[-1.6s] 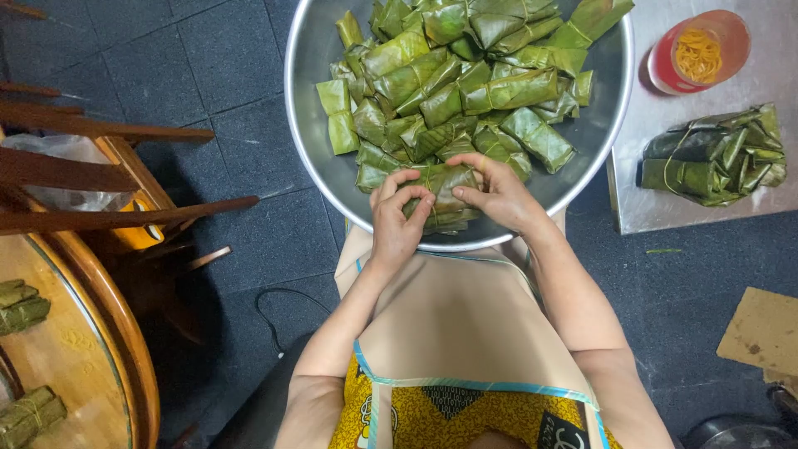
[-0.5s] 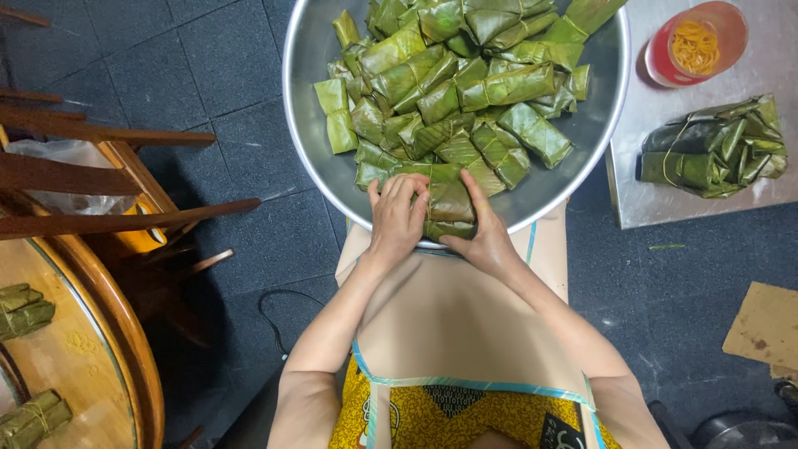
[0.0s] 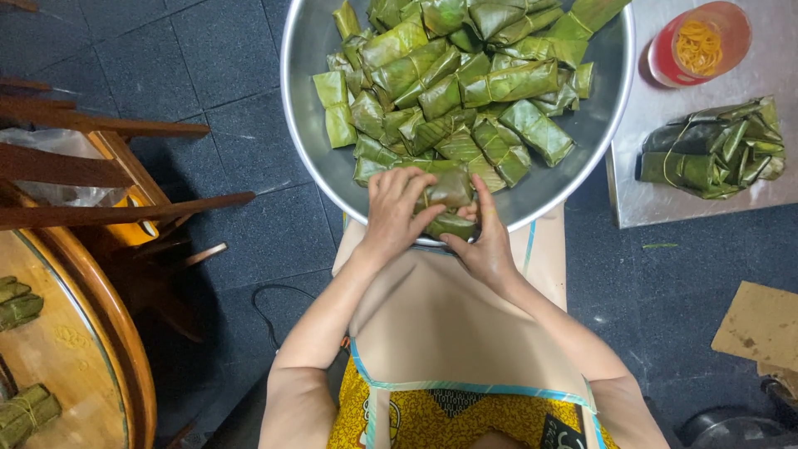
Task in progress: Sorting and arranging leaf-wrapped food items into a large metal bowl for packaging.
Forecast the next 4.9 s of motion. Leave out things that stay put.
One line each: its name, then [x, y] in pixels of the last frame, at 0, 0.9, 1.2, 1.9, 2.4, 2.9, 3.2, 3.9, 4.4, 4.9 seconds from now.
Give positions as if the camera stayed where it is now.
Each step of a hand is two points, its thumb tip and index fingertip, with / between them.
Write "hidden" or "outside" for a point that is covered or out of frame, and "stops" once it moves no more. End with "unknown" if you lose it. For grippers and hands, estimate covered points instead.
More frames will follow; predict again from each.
large tied bundle of leaf-wrapped packets: [445, 203] [419, 200] [423, 196] [424, 202] [426, 199] [438, 195] [437, 197] [392, 203] [430, 179] [442, 167]
left hand: [444, 208]/[435, 182] [418, 217]/[396, 187] [435, 227]/[407, 187] [437, 248]/[441, 229] [436, 243]/[441, 228] [426, 222]/[430, 204] [400, 190]/[390, 169] [339, 153]/[421, 121] [402, 135]/[459, 129] [401, 135]/[447, 124]
right hand: [443, 237]/[476, 176] [425, 214]/[417, 172] [428, 209]/[423, 176] [439, 206]/[427, 194] [442, 217]/[430, 213] [457, 178]/[448, 146] [467, 186]/[473, 164] [386, 279]/[365, 175] [411, 241]/[415, 128] [537, 211]/[532, 79]

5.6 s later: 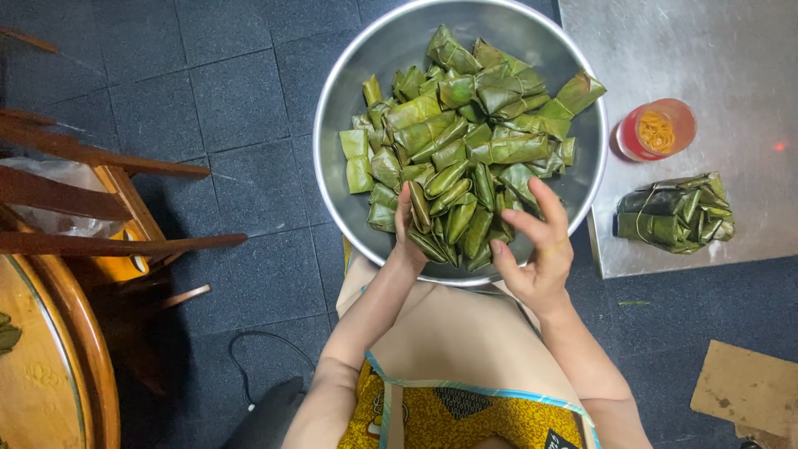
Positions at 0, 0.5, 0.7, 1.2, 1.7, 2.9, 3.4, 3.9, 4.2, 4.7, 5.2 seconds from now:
large tied bundle of leaf-wrapped packets: [455, 215] [455, 213] [453, 212] [456, 213] [477, 211] outside [776, 173] [744, 170] stops
small stack of leaf-wrapped packets: hidden hidden hidden hidden hidden hidden hidden hidden hidden [492, 199] [474, 207]
green leaf-wrapped packet: hidden hidden hidden hidden hidden hidden hidden [443, 187] [443, 187] [448, 180] [417, 182]
left hand: [407, 186]/[454, 172] [402, 183]/[453, 163] [399, 184]/[449, 161] [401, 185]/[453, 161] [429, 184]/[456, 169] [380, 191]/[390, 181] [305, 219]/[312, 208] [352, 206]/[351, 190] [416, 188]/[404, 163] [453, 198]/[434, 167] [411, 200]/[395, 187]
right hand: [495, 239]/[506, 211] [478, 247]/[484, 218] [464, 254]/[471, 220] [471, 256]/[484, 211] [459, 256]/[493, 190] outside [767, 150]/outside [769, 135]/[776, 136] [470, 199]/[472, 163] [481, 216]/[499, 186] [475, 239]/[490, 199]

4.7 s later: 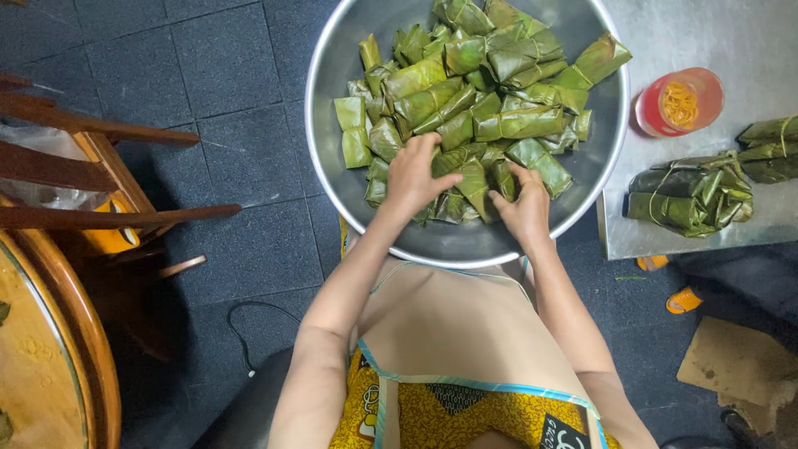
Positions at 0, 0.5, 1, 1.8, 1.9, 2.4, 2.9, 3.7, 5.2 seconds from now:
small stack of leaf-wrapped packets: [499, 178] [480, 187] [484, 154] [508, 172] [518, 155] [473, 179] [461, 188] [403, 223] [423, 223]
green leaf-wrapped packet: [454, 158] [421, 160] [402, 174] [451, 190] [455, 191] hidden hidden hidden hidden
left hand: [459, 178]/[439, 143] [414, 179]/[397, 165] [405, 181]/[388, 163] [453, 199]/[447, 170] [452, 201]/[443, 171] [445, 178]/[438, 163] [447, 178]/[446, 171] [374, 221]/[419, 180] [400, 231]/[458, 200]
right hand: [487, 197]/[507, 165] [479, 220]/[497, 178] [509, 174]/[505, 127] [485, 190]/[491, 149] [502, 175]/[512, 151] [459, 195]/[484, 161] [449, 214]/[502, 152] [476, 202]/[471, 177] [507, 187]/[454, 183]

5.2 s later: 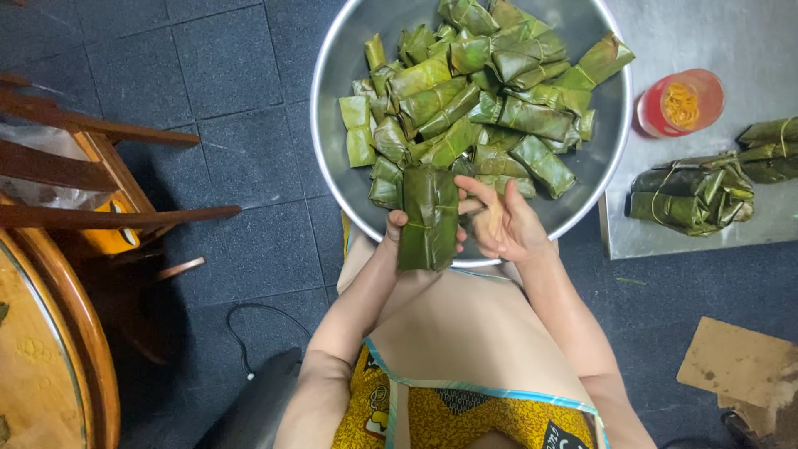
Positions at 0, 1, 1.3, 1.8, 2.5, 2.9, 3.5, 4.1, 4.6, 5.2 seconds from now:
small stack of leaf-wrapped packets: [428, 218] [433, 229] [430, 224] [436, 261] [448, 210] [505, 207] [470, 195] [484, 189] [490, 182] [504, 199]
dark green leaf-wrapped packet: hidden hidden hidden hidden hidden hidden [551, 150] [507, 131] [521, 175] [524, 217]
left hand: [406, 226]/[463, 195] [408, 233]/[471, 201] [424, 241]/[454, 204] [457, 268]/[455, 263] [471, 202]/[435, 181] [477, 251]/[473, 200] [446, 171]/[420, 132] [476, 190]/[475, 182] [480, 185]/[475, 187] [502, 190]/[500, 186]
right hand: [512, 181]/[459, 178] [564, 168]/[613, 138] [503, 265]/[515, 170] [456, 283]/[436, 217] [464, 254]/[488, 168] [506, 229]/[532, 170] [469, 127]/[454, 105] [535, 139]/[539, 118] [520, 192]/[523, 160] [524, 226]/[535, 204]

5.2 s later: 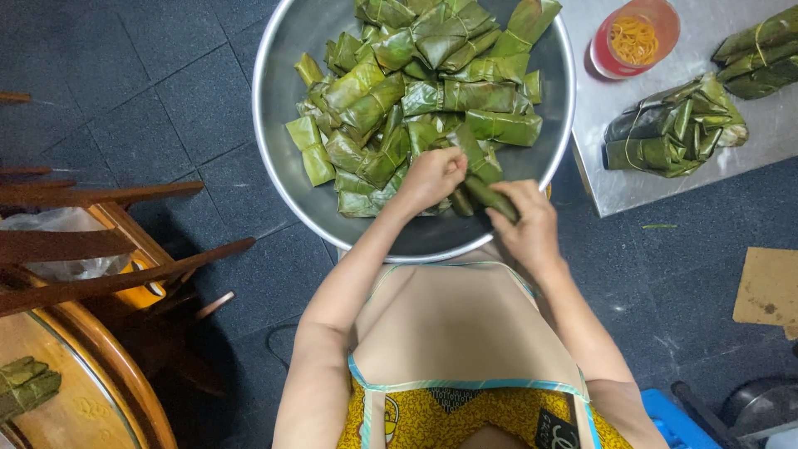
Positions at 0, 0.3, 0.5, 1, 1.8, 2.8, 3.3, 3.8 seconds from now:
small stack of leaf-wrapped packets: [466, 185] [458, 186] [456, 188] [459, 192] [449, 179] [466, 170] [450, 184] [440, 218]
dark green leaf-wrapped packet: [491, 198] [466, 192] [466, 197] [466, 201] hidden hidden hidden hidden
left hand: [466, 175]/[463, 172] [446, 178]/[453, 176] [448, 183]/[452, 178] [451, 182]/[452, 162] [449, 209]/[450, 181] [403, 193]/[405, 166] [402, 150]/[436, 137] [397, 186]/[417, 183]
right hand: [491, 209]/[494, 185] [479, 206]/[475, 191] [469, 209]/[468, 192] [458, 211]/[458, 190] [461, 187]/[464, 168] [461, 197]/[482, 144] [422, 232]/[491, 158] [438, 206]/[440, 180]

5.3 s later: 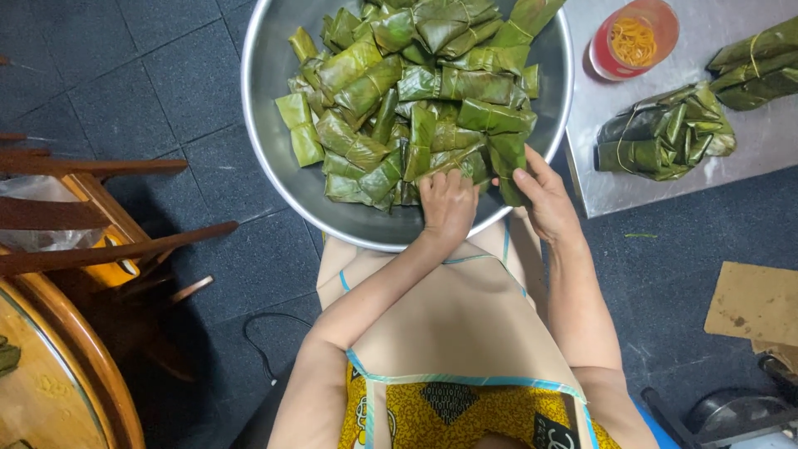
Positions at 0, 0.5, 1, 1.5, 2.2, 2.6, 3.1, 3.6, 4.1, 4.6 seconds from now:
small stack of leaf-wrapped packets: [459, 171] [454, 173] [451, 187] [451, 182] [447, 192] [444, 182] [449, 188] [435, 196] [458, 171] [493, 117]
dark green leaf-wrapped packet: [509, 167] [503, 175] [478, 192] [462, 189] hidden hidden hidden hidden hidden hidden
left hand: [475, 187]/[465, 192] [469, 194]/[463, 198] [449, 213]/[448, 212] [451, 217]/[449, 217] [441, 206]/[439, 207] [437, 191]/[415, 181] [438, 194]/[422, 179] [412, 181]/[421, 173] [375, 99]/[374, 73] [486, 178]/[481, 142]
right hand: [516, 170]/[517, 140] [516, 169]/[503, 148] [489, 217]/[485, 195] [477, 210]/[475, 196] [444, 221]/[428, 188] [461, 172]/[471, 135] [448, 192]/[466, 144] [422, 213]/[434, 160] [472, 168]/[481, 124] [501, 145]/[517, 110]

